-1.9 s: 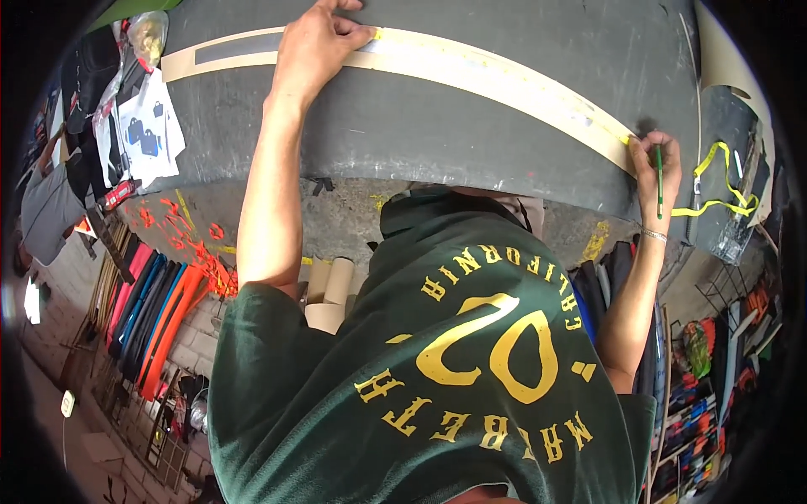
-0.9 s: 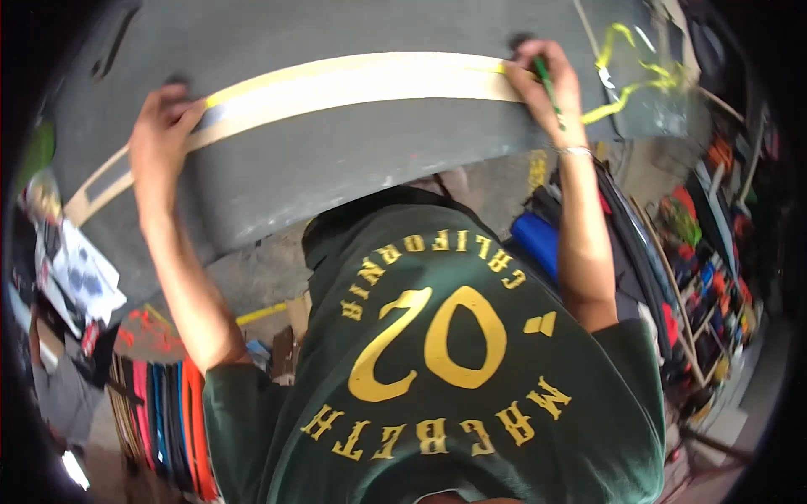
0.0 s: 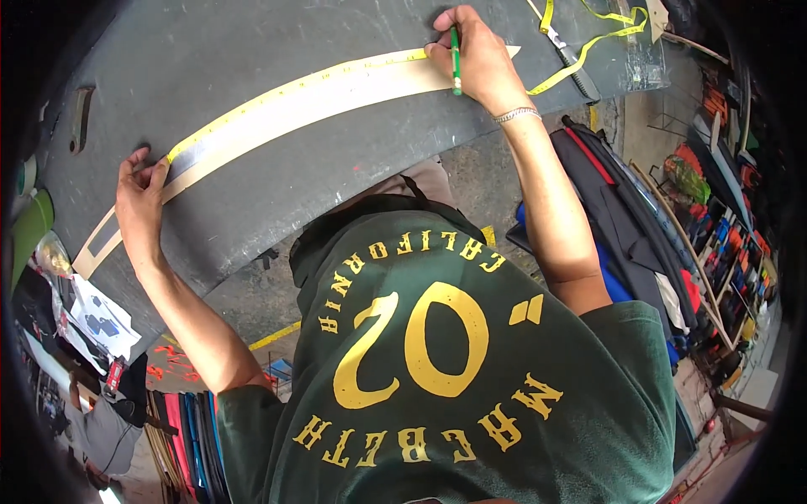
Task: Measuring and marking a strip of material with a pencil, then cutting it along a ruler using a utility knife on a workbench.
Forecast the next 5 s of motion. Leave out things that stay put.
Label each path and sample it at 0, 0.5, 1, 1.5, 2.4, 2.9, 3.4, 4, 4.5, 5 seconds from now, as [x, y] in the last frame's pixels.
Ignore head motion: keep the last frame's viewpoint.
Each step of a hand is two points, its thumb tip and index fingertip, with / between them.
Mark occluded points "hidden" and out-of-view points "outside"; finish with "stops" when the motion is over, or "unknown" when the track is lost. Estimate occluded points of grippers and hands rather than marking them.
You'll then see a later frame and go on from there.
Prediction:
yellow measuring tape: [366, 63] [364, 59] [370, 61] [365, 81] [332, 114] [347, 107] [372, 99] [373, 102] [365, 103] [332, 114]
green pencil: [455, 60] [424, 59] [411, 64] [440, 82] [487, 105] [499, 100] [473, 105] [463, 109] [458, 106] [492, 98]
left hand: [165, 158]/[151, 153] [377, 104]/[374, 84] [354, 46]/[349, 16] [303, 155]/[304, 132] [186, 187]/[180, 181] [186, 182]/[180, 177] [177, 190]/[171, 184] [174, 194]/[169, 190] [173, 197]/[168, 192] [184, 186]/[179, 180]
right hand: [440, 43]/[447, 33] [413, 44]/[423, 28] [402, 45]/[412, 31] [407, 56]/[416, 45] [445, 80]/[450, 74] [454, 79]/[459, 70] [440, 86]/[450, 76] [432, 87]/[442, 76] [432, 85]/[437, 72] [452, 75]/[457, 69]

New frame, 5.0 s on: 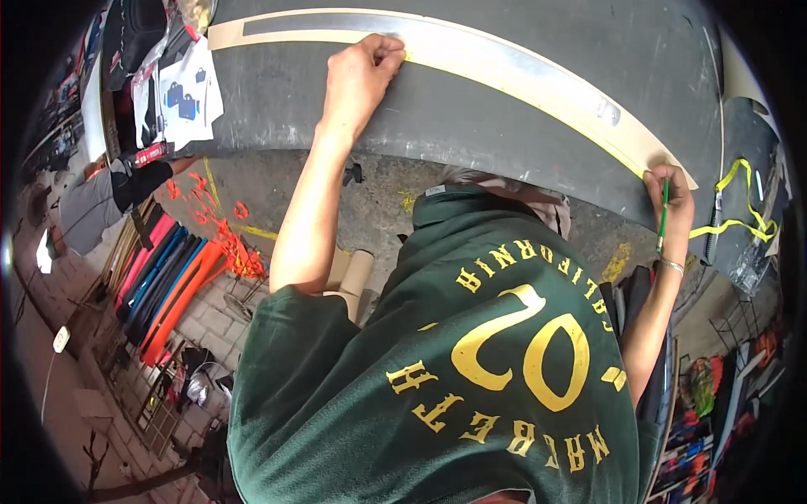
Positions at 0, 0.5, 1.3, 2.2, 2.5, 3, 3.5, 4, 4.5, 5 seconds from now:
yellow measuring tape: [574, 125] [623, 148] [646, 163] [620, 114] [608, 98] [608, 96] [665, 132] [678, 140] [666, 137] [674, 139]
green pencil: [663, 214] [660, 206] [648, 199] [682, 203] [676, 188] [684, 201] [676, 196] [672, 177] [664, 167] [695, 152]
left hand: [405, 53]/[401, 45] [398, 49]/[396, 44] [379, 45]/[373, 40] [406, 28]/[395, 17] [415, 16]/[406, 9] [426, 20]/[422, 14] [414, 18]/[405, 15] [402, 14]/[389, 10] [618, 153]/[639, 130] [615, 152]/[637, 128]
right hand: [651, 175]/[658, 174] [649, 171]/[657, 168] [638, 163]/[646, 162] [669, 163]/[673, 157] [670, 151]/[677, 149] [678, 163]/[684, 159] [671, 162]/[680, 158] [670, 152]/[679, 149] [660, 140]/[670, 137] [664, 128]/[663, 124]

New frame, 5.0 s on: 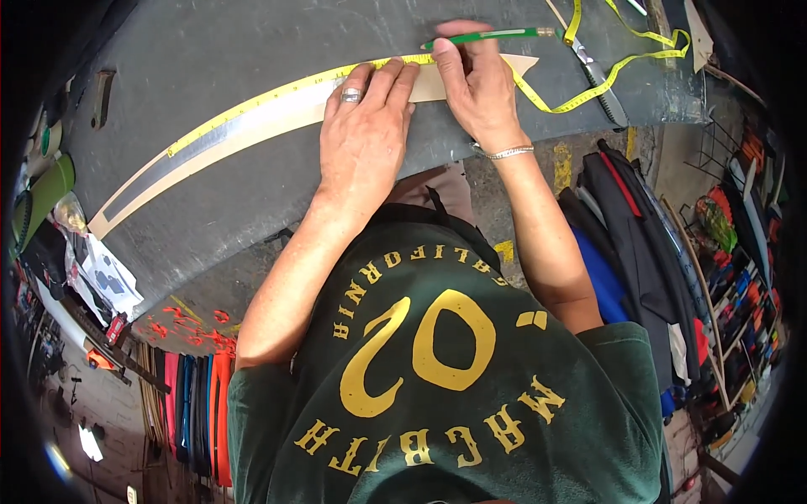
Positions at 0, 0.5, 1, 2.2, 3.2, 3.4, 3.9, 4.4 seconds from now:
yellow measuring tape: [414, 59] [411, 59] [418, 58] [573, 54] stops
green pencil: [485, 37] [489, 41] [495, 40] [554, 66] stops
long beige strip: [258, 130] [258, 130] [258, 130] [258, 130] [210, 145] [203, 147] [184, 121] [190, 117]
steel ruler: [217, 136] [217, 136] [217, 136] [217, 136] [264, 136] [309, 123] [337, 126] [339, 128]
utility knife: [600, 88] [600, 88] [600, 88] [525, 79] [398, 186] [384, 206] [379, 208] [377, 193]
right hand: [440, 42]/[442, 37] [441, 50]/[452, 40] [439, 52]/[451, 44] [531, 77]/[555, 54] [385, 184]/[418, 179] [365, 203]/[385, 206] [361, 205]/[368, 208] [360, 191]/[365, 192]

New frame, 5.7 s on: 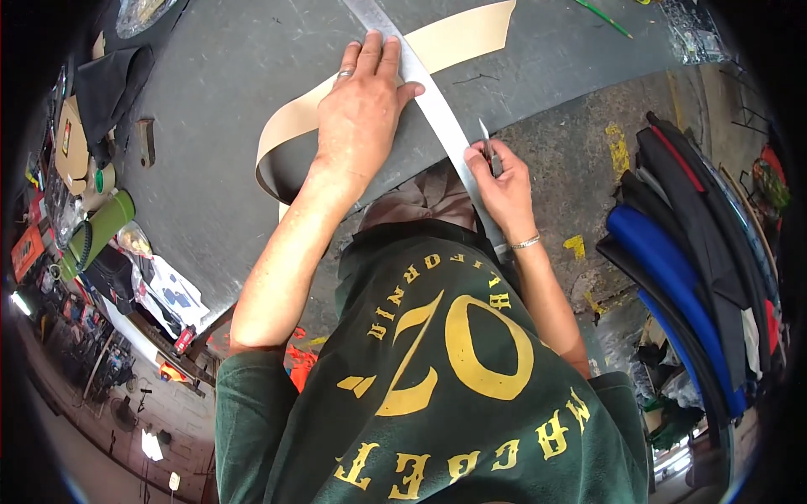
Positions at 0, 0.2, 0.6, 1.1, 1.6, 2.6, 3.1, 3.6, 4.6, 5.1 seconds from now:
long beige strip: [288, 122] [287, 125] [289, 121] [289, 121] [290, 121] [289, 122] [289, 123] [296, 120] [310, 112] [311, 112]
utility knife: [490, 151] [491, 148] [491, 150] [495, 148] [494, 147] [495, 149] [495, 149] [505, 154] [448, 68] [449, 76]
left hand: [420, 89]/[395, 43] [419, 88]/[397, 42] [417, 86]/[397, 40] [421, 84]/[399, 38] [418, 81]/[398, 34] [417, 84]/[395, 40] [416, 85]/[396, 41] [417, 88]/[405, 44] [429, 86]/[419, 42] [433, 85]/[423, 40]
right hand: [472, 153]/[477, 157] [466, 147]/[474, 155] [463, 150]/[476, 160] [465, 149]/[475, 159] [466, 148]/[476, 159] [465, 148]/[476, 159] [465, 147]/[476, 159] [473, 149]/[488, 153] [463, 96]/[456, 52] [467, 110]/[460, 63]

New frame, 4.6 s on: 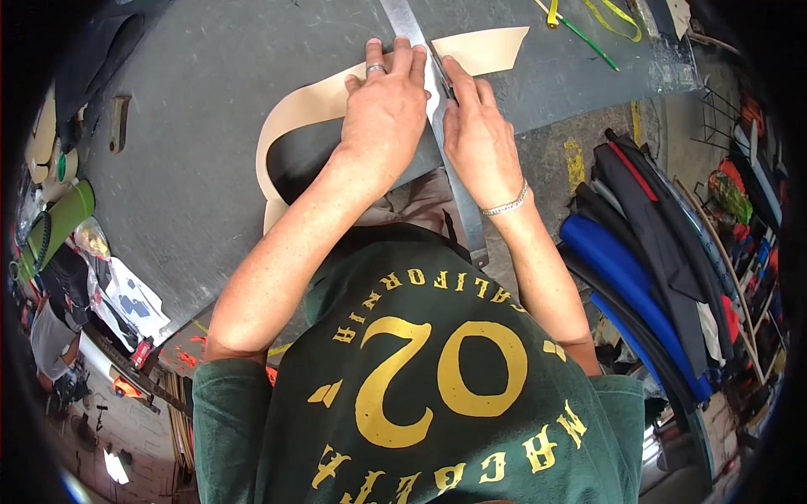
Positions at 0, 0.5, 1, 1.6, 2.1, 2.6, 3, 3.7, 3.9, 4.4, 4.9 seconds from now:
long beige strip: [296, 108] [298, 109] [296, 110] [311, 118] [342, 144] [377, 84] [422, 65] [340, 22] [291, 34] [349, 68] [314, 103]
steel ruler: [434, 101] [436, 106] [444, 120] [433, 98] [521, 74] [537, 99] [537, 99] [540, 75] [544, 50] [264, 123] [378, 112]
utility knife: [445, 78] [446, 87] [480, 147] [453, 184] [554, 150] [495, 73] [537, 87] [574, 140] [597, 175] [461, 225] [480, 144]
left hand: [421, 95]/[418, 49] [425, 93]/[423, 48] [424, 94]/[423, 46] [300, 200]/[256, 135] [307, 195]/[275, 179] [396, 145]/[365, 79] [365, 97]/[401, 48] [203, 79]/[188, 61] [204, 95]/[192, 77] [229, 142]/[221, 122] [231, 174]/[207, 159]
right hand: [456, 107]/[455, 64] [458, 121]/[458, 75] [483, 161]/[487, 121] [452, 188]/[480, 175] [519, 149]/[543, 154] [428, 64]/[447, 69] [459, 109]/[487, 104] [569, 151]/[585, 133] [583, 164]/[601, 169] [455, 224]/[476, 213] [461, 144]/[481, 136]

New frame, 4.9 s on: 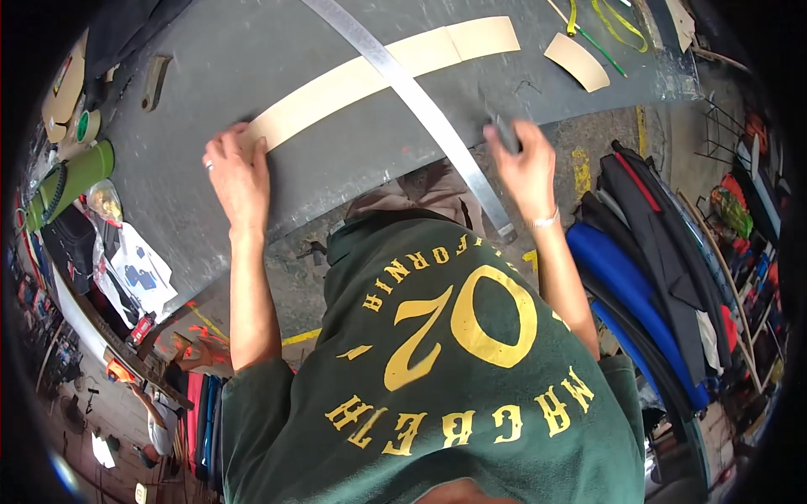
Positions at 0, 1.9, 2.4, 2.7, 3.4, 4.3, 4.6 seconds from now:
long beige strip: [353, 83] [310, 103] [312, 102] [310, 98] [311, 97] stops
steel ruler: [414, 96] [447, 103] [440, 98] [442, 98] [440, 101] [434, 107] [443, 101]
utility knife: [504, 132] [451, 30] [475, 161] [493, 157] [491, 163] stops
left hand: [265, 140]/[243, 124] [425, 54]/[420, 17] [419, 49]/[411, 19] stops
right hand: [488, 130]/[506, 126] [452, 43]/[470, 30] [464, 161]/[480, 166] [472, 155]/[477, 165] [470, 159]/[475, 171] stops

